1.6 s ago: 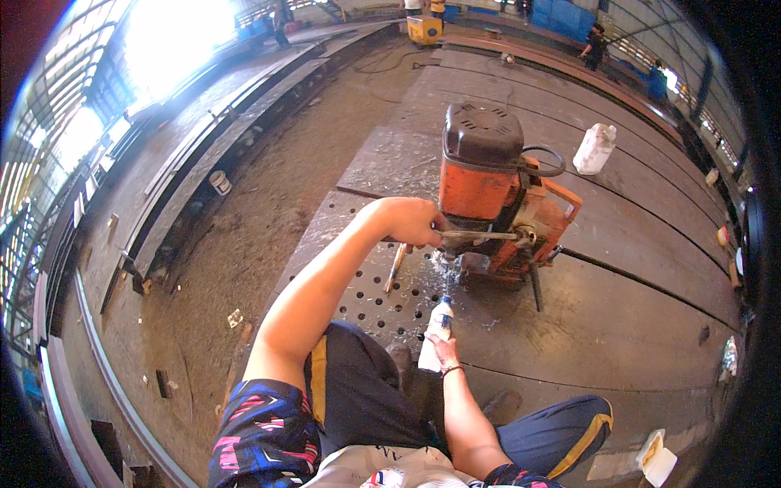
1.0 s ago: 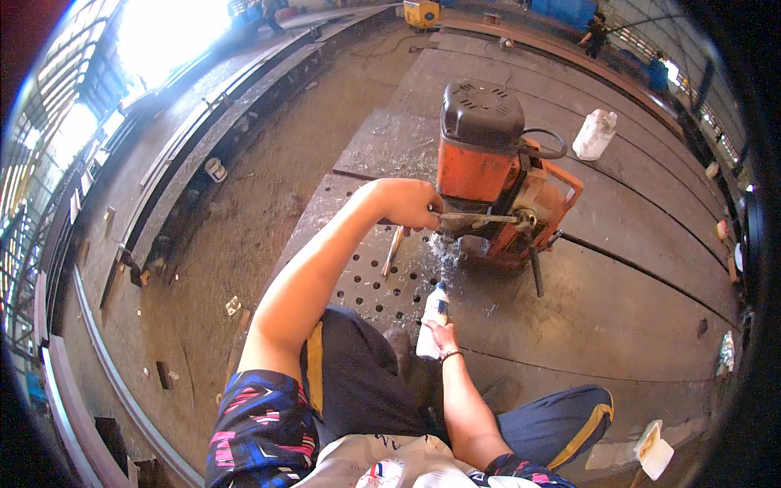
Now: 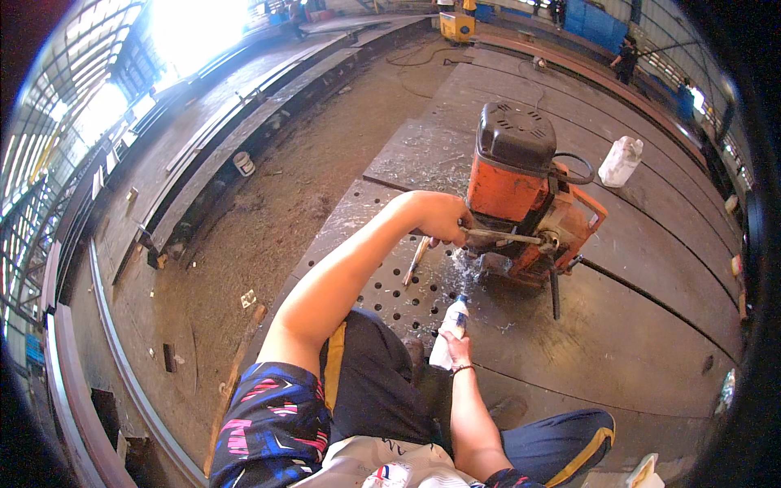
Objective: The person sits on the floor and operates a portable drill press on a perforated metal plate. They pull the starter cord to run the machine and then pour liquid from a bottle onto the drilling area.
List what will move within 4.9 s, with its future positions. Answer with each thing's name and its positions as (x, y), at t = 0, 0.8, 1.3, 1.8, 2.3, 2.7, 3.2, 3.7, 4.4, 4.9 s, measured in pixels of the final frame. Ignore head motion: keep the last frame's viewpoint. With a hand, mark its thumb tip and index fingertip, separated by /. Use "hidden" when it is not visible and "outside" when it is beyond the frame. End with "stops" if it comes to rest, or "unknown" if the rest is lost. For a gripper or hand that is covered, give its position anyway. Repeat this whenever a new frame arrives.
left hand: (460, 246)/(460, 236) (456, 249)/(448, 238) (460, 246)/(453, 236) (457, 247)/(451, 237) (459, 247)/(448, 238) (461, 247)/(445, 239) (454, 247)/(442, 239) (456, 248)/(440, 240) (456, 243)/(438, 236) (447, 240)/(430, 223)

